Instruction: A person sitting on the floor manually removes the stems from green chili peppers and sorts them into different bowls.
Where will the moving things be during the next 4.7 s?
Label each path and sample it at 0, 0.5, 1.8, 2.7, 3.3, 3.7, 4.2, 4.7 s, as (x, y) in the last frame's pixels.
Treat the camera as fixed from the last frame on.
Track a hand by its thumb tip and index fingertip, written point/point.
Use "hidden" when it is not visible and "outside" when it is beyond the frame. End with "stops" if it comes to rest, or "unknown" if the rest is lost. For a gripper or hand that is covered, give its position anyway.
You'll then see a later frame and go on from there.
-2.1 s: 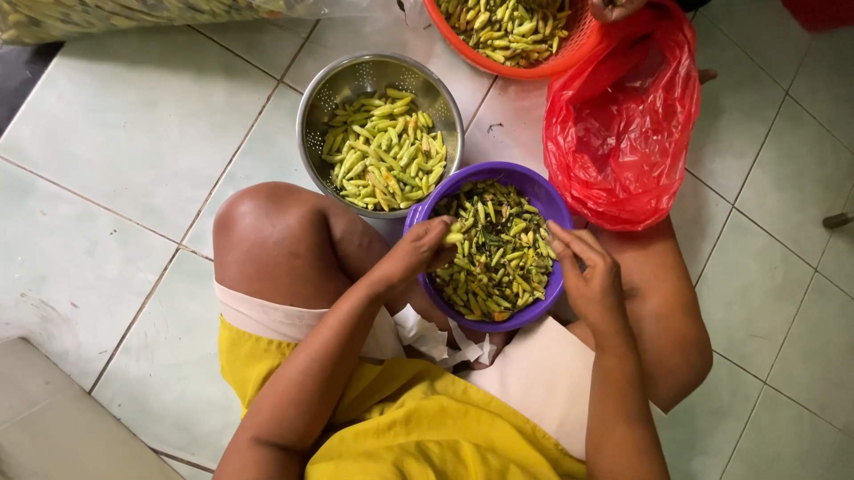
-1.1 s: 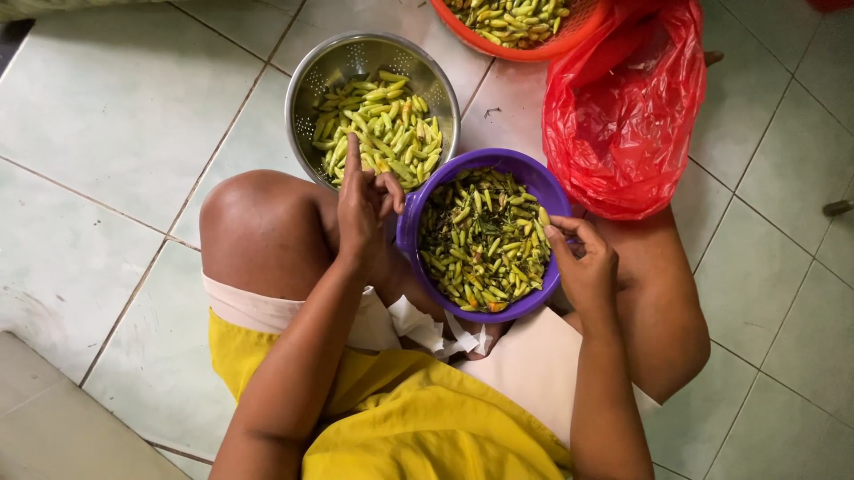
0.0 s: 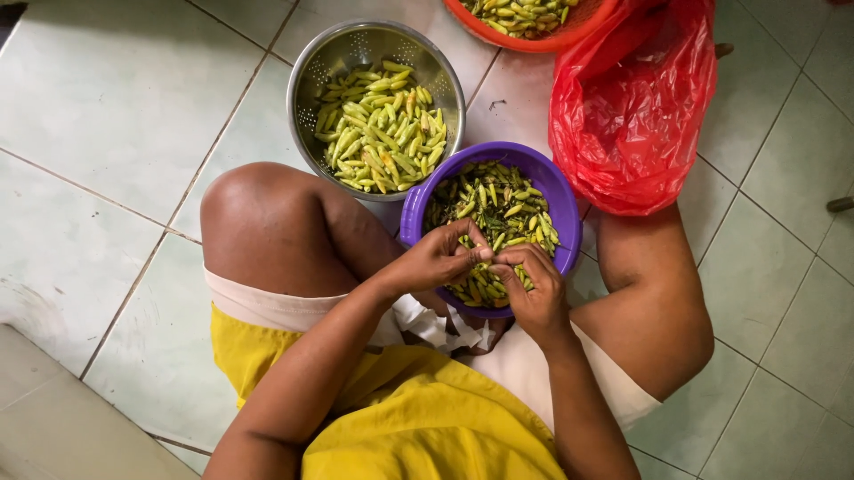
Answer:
pale green chili pepper: (482, 253) (486, 284) hidden hidden hidden hidden hidden hidden
pale green chili pepper: hidden hidden hidden (481, 239) (442, 191) (407, 169) hidden hidden
pale green chili pepper: hidden hidden hidden hidden hidden hidden (507, 226) (479, 227)
left hand: (486, 253)/(485, 253) (492, 285)/(493, 281) (445, 197)/(453, 199) (481, 239)/(487, 242) (436, 187)/(451, 183) (405, 166)/(412, 158) (454, 200)/(459, 170) (484, 234)/(495, 224)
right hand: (495, 259)/(493, 264) (502, 290)/(500, 293) (541, 238)/(539, 228) (490, 250)/(484, 254) (548, 242)/(550, 222) (543, 240)/(540, 224) (513, 243)/(515, 231) (486, 243)/(481, 240)

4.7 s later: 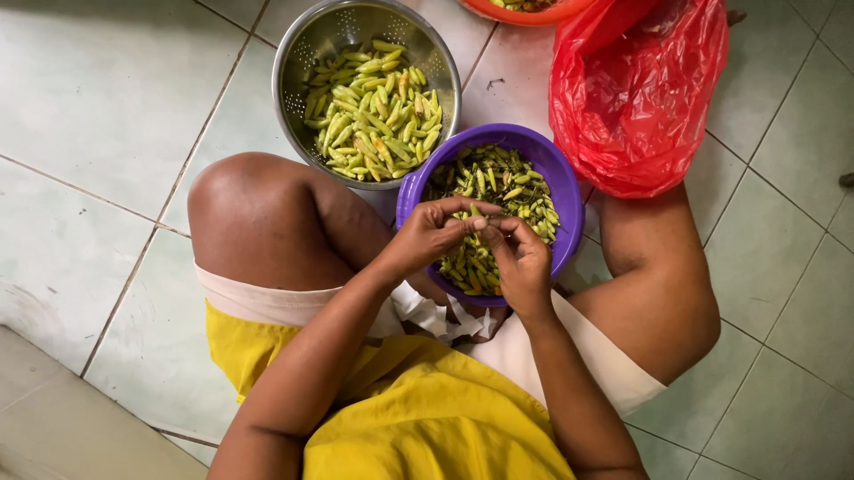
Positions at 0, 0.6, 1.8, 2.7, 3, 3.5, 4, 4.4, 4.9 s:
pale green chili pepper: hidden hidden (532, 213) (495, 227) (480, 208) (447, 176) hidden hidden hidden
pale green chili pepper: hidden hidden hidden hidden hidden hidden (507, 224) (488, 222) (459, 192)
left hand: (481, 221)/(492, 209) (479, 227)/(484, 242) (486, 220)/(503, 224) (484, 227)/(501, 227) (471, 208)/(491, 204) (438, 180)/(457, 172) (455, 193)/(458, 151) (488, 228)/(503, 214) (460, 196)/(482, 197)
right hand: (484, 230)/(478, 226) (485, 245)/(483, 248) (550, 212)/(553, 204) (511, 237)/(506, 235) (545, 215)/(557, 182) (548, 230)/(547, 221) (512, 241)/(510, 223) (493, 234)/(480, 236) (549, 228)/(540, 222)

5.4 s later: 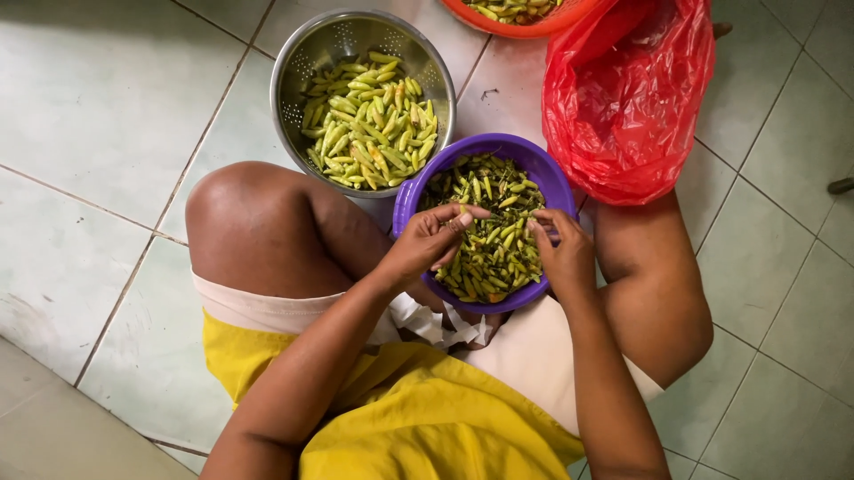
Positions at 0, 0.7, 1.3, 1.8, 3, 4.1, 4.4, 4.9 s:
pale green chili pepper: hidden (492, 220) (483, 221) (437, 177) hidden hidden hidden hidden
pale green chili pepper: hidden hidden hidden hidden (522, 229) (459, 194) (438, 172) hidden
left hand: (467, 218)/(485, 212) (479, 226)/(495, 216) (469, 217)/(490, 210) (423, 178)/(445, 164) (428, 177)/(422, 135) (456, 197)/(464, 196) (431, 176)/(440, 169) (398, 158)/(369, 114)
right hand: (529, 227)/(534, 216) (509, 229)/(515, 220) (493, 239)/(494, 236) (532, 230)/(520, 219) (534, 229)/(537, 222) (504, 229)/(521, 206) (468, 272)/(470, 260) (486, 248)/(487, 240)

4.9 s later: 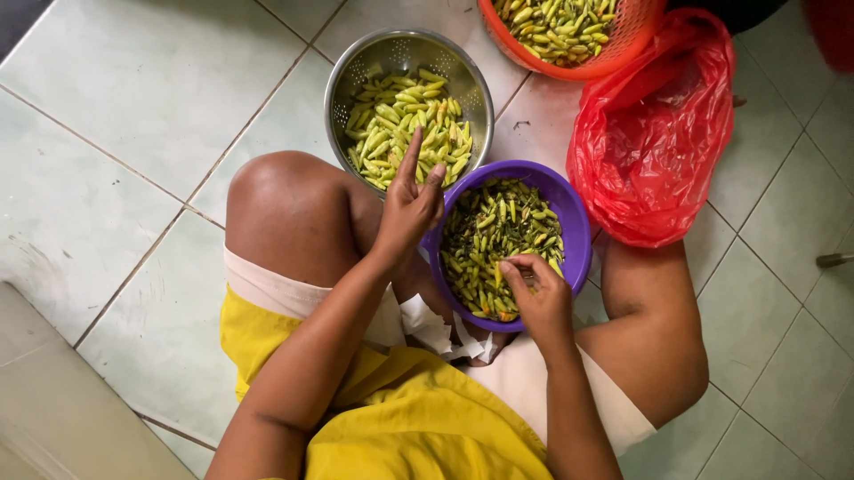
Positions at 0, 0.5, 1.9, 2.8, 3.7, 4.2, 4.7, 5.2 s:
yellow-green chili pepper: (499, 272) (513, 247) hidden hidden hidden hidden hidden hidden
pale green chili pepper: hidden hidden (526, 261) (494, 228) hidden hidden hidden hidden
yellow-green chili pepper: hidden hidden hidden hidden (515, 264) (501, 239) (476, 201) hidden
left hand: (439, 171)/(418, 129) (513, 254)/(518, 245) (499, 233)/(501, 184) (491, 221)/(504, 230) (468, 194)/(464, 156) (507, 240)/(519, 233) (475, 202)/(495, 196) (450, 180)/(447, 146)
right hand: (504, 267)/(505, 260) (530, 244)/(529, 244) (528, 269)/(528, 250) (528, 267)/(523, 266) (508, 272)/(514, 260) (508, 256)/(505, 254) (531, 263)/(536, 238) (499, 268)/(503, 260)

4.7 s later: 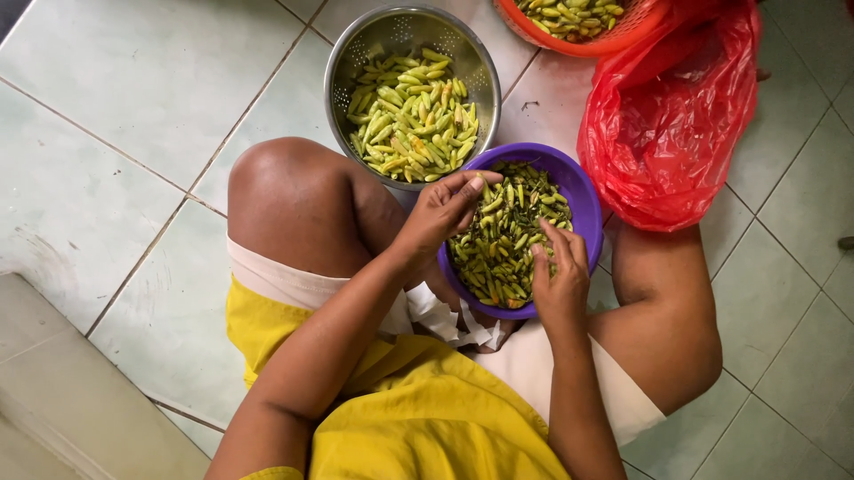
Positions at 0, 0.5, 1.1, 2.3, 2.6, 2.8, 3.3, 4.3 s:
small green chili pepper: hidden (506, 242) (510, 240) (481, 185) (478, 182) hidden hidden hidden
pale green chili pepper: hidden hidden hidden hidden hidden (515, 250) (529, 231) (515, 222)
left hand: (479, 183)/(500, 176) (452, 160)/(449, 124) (524, 241)/(539, 235) (475, 177)/(490, 180) (469, 174)/(485, 171) (459, 164)/(475, 151) (504, 211)/(513, 180) (507, 212)/(518, 219)
right hand: (537, 245)/(543, 219) (504, 251)/(509, 242) (519, 244)/(511, 250) (479, 252)/(490, 244) (506, 255)/(509, 251) (525, 245)/(530, 236) (551, 240)/(551, 233) (556, 244)/(549, 240)

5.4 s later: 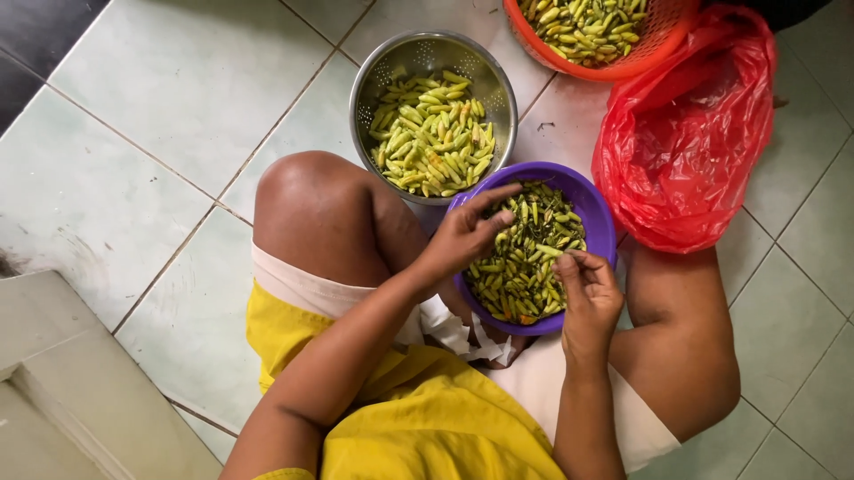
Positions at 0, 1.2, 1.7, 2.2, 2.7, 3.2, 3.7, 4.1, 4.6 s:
pale green chili pepper: (548, 251) (511, 217) (482, 190) hidden hidden hidden hidden hidden hidden
small green chili pepper: hidden hidden hidden (518, 256) (524, 253) (514, 216) hidden hidden hidden
small green chili pepper: hidden hidden hidden hidden hidden hidden hidden (523, 272) (533, 255)
left hand: (510, 218)/(515, 186) (508, 214)/(507, 219) (474, 182)/(475, 186) (477, 178)/(478, 153) (530, 257)/(535, 252) (505, 218)/(516, 212) (455, 168)/(407, 115) (511, 231)/(519, 193) (530, 262)/(529, 253)
right hand: (565, 259)/(569, 254) (568, 255)/(577, 239) (484, 281)/(489, 268) (522, 264)/(520, 251) (534, 262)/(525, 250) (522, 266)/(520, 256) (485, 298)/(487, 278) (527, 271)/(529, 261) (539, 269)/(539, 256)

